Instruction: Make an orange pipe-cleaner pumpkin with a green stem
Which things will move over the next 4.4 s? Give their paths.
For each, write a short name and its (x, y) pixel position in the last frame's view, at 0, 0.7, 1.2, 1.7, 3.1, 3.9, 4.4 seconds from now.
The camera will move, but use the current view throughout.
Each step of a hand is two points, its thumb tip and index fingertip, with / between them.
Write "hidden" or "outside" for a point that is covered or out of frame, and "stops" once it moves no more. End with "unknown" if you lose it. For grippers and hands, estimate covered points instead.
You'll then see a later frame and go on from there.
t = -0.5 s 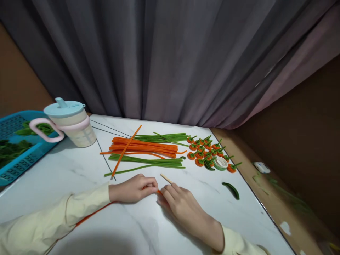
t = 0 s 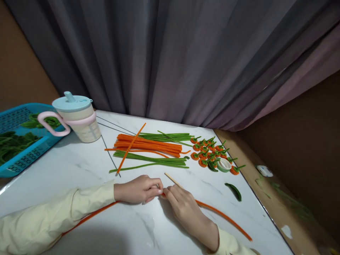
left hand: (163, 190)/(161, 197) (167, 195)/(160, 200) (166, 201)/(162, 206) (164, 196)/(162, 200) (162, 198)/(162, 206) (165, 198)/(162, 204) (167, 197)/(161, 201)
right hand: (168, 194)/(163, 196) (171, 200)/(164, 198) (169, 204)/(168, 208) (173, 201)/(166, 196) (174, 203)/(164, 199) (174, 205)/(165, 205) (169, 203)/(165, 197)

